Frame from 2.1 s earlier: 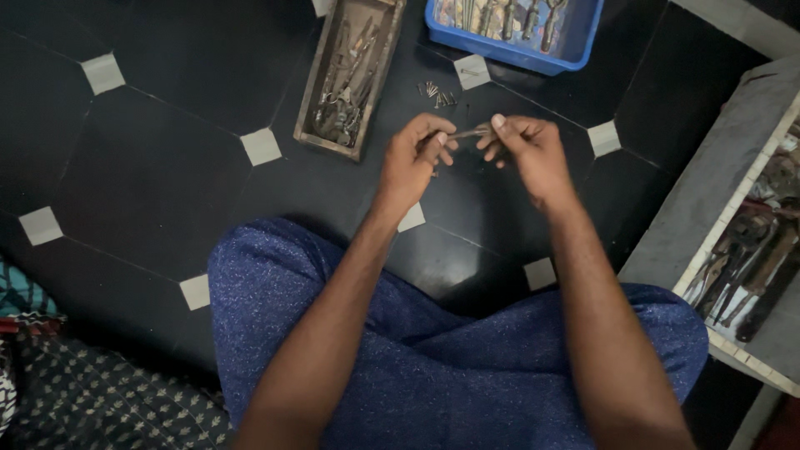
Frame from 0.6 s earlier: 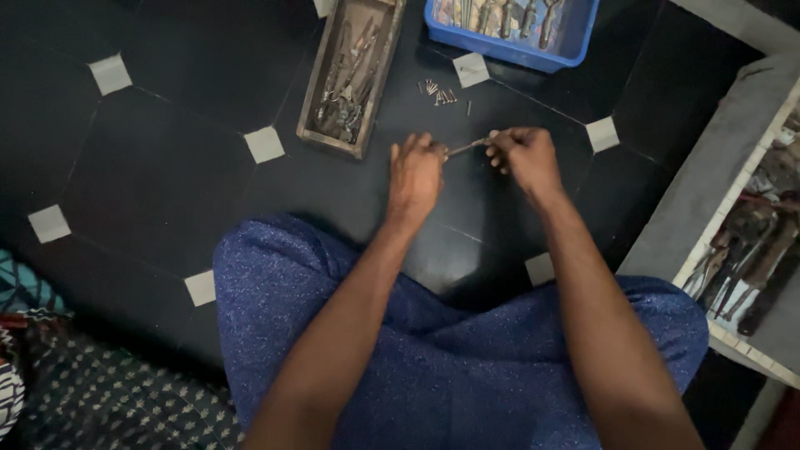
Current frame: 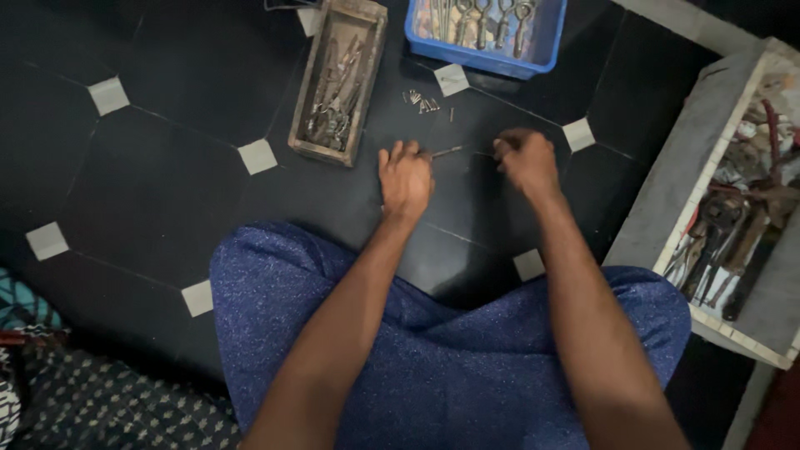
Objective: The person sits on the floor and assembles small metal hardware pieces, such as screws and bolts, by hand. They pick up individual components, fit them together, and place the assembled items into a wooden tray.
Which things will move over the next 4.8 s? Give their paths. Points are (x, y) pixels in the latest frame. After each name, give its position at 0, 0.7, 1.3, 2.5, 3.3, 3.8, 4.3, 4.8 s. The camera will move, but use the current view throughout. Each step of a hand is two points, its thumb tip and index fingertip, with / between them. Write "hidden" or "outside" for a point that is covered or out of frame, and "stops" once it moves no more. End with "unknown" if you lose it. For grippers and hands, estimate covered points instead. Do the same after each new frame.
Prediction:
left hand: (428, 177)/(426, 162) (432, 163)/(429, 149) (430, 168)/(433, 154) (424, 146)/(422, 138) (437, 163)/(435, 154) stops
right hand: (499, 142)/(500, 138) (490, 147)/(488, 143) (482, 148)/(476, 130) (469, 153)/(466, 146) (513, 143)/(517, 125) (490, 153)/(492, 140) (478, 147)/(483, 139) (489, 148)/(494, 140)

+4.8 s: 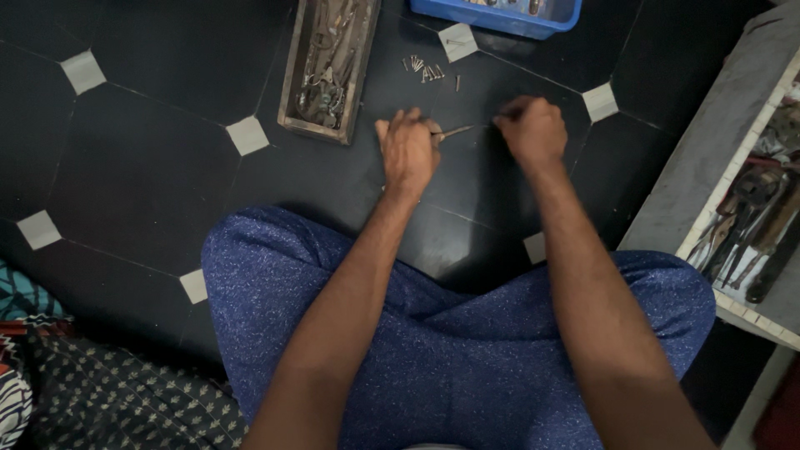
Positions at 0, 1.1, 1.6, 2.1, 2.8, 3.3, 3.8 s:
long rusty metal bit: (454, 131) (454, 120) (453, 121) (451, 120) (422, 111) hidden hidden
left hand: (435, 138)/(434, 129) (433, 130)/(431, 115) (434, 131)/(428, 115) (431, 125)/(430, 115) (400, 114)/(398, 105) (394, 75)/(400, 64) (412, 100)/(418, 92)

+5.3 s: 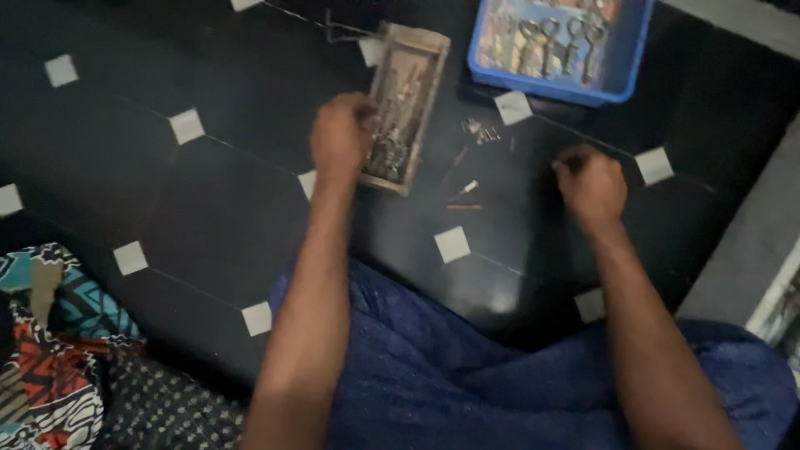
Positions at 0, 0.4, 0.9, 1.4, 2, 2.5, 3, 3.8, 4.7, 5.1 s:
long silver-headed bolt: hidden hidden hidden hidden hidden (418, 110) (526, 256) (514, 259) (485, 197) (483, 200)
left hand: (372, 119)/(372, 102) (401, 114)/(410, 105) (378, 102)/(382, 77) (373, 96)/(372, 88) (382, 97)/(375, 85) (392, 106)/(391, 68) (476, 222)/(496, 199) (496, 270)/(503, 257) (471, 211)/(474, 198) (471, 212)/(471, 199)
right hand: (557, 165)/(561, 157) (545, 168)/(552, 160) (526, 166)/(532, 156) (431, 102)/(429, 92) (413, 93)/(422, 79) (421, 114)/(428, 109) (546, 259)/(536, 257) (540, 259)/(529, 250) (502, 266)/(504, 253) (500, 271)/(502, 258)

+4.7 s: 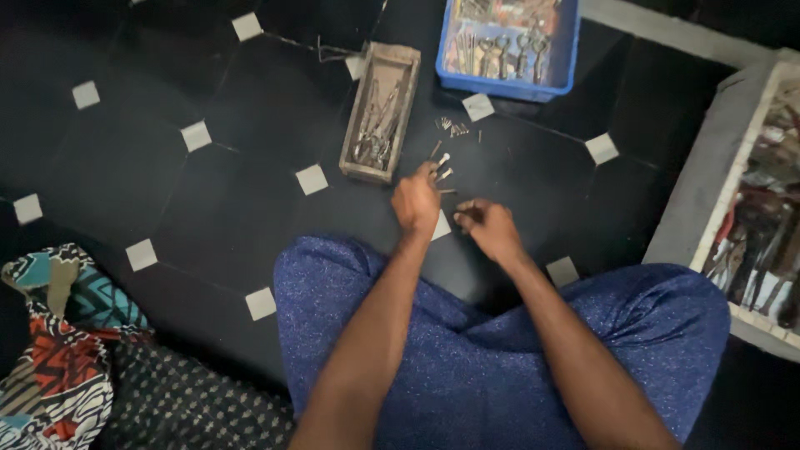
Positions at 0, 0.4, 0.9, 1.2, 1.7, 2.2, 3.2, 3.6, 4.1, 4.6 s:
left hand: (430, 175)/(432, 165) (430, 177)/(430, 167) (429, 183)/(431, 170) (430, 183)/(431, 172) (428, 177)/(429, 176) (423, 174)/(428, 175) (380, 100)/(375, 93) (371, 92)/(369, 83) (382, 112)/(386, 110) (382, 122)/(384, 122)
right hand: (459, 218)/(461, 210) (456, 218)/(458, 210) (456, 219)/(458, 210) (456, 219)/(457, 211) (456, 219)/(458, 211) (460, 219)/(462, 210) (458, 218)/(458, 211) (450, 224)/(449, 215) (447, 225)/(445, 217) (442, 224)/(445, 216)

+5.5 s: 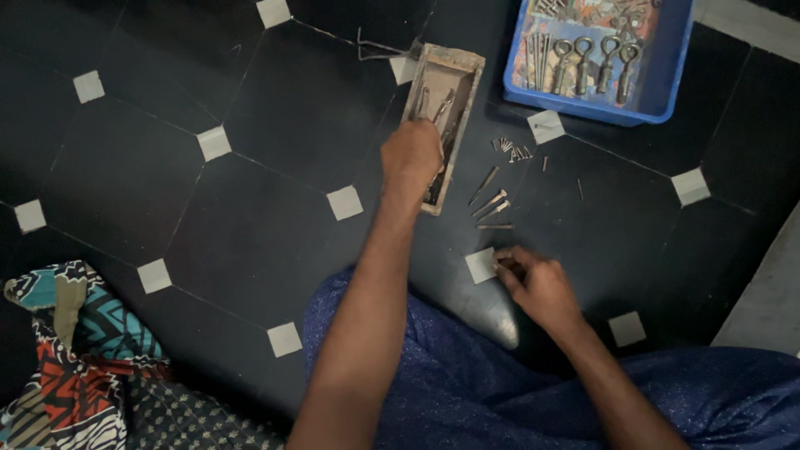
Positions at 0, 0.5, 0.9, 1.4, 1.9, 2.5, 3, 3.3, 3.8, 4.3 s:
left hand: (428, 142)/(428, 140) (411, 130)/(412, 119) (414, 117)/(410, 109) (414, 115)/(409, 108) (416, 116)/(411, 109) (419, 119)/(413, 113) (418, 136)/(419, 137) (412, 138)/(416, 139) (416, 140)/(416, 139) (425, 140)/(418, 136)
right hand: (499, 270)/(496, 257) (495, 267)/(495, 251) (451, 202)/(446, 188) (437, 185)/(430, 173) (437, 182)/(430, 173) (440, 181)/(439, 175) stops

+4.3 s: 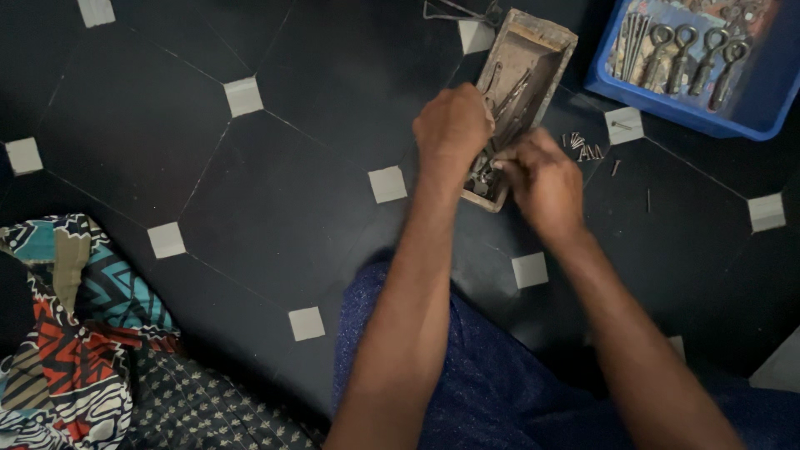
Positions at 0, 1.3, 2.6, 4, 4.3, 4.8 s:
short hex bolt: hidden (528, 120) (529, 57) (531, 38) (546, 54) (547, 64)
short hex bolt: hidden hidden hidden (528, 99) (552, 79) (545, 81)
left hand: (483, 115)/(474, 109) (512, 119)/(526, 96) (506, 66)/(514, 52) (510, 53)/(515, 43) (524, 67)/(532, 56) (524, 66)/(532, 60)
right hand: (502, 163)/(501, 154) (536, 138)/(546, 127) (501, 165)/(513, 149) (545, 111)/(538, 117) (573, 92)/(561, 95) (563, 91)/(558, 86)

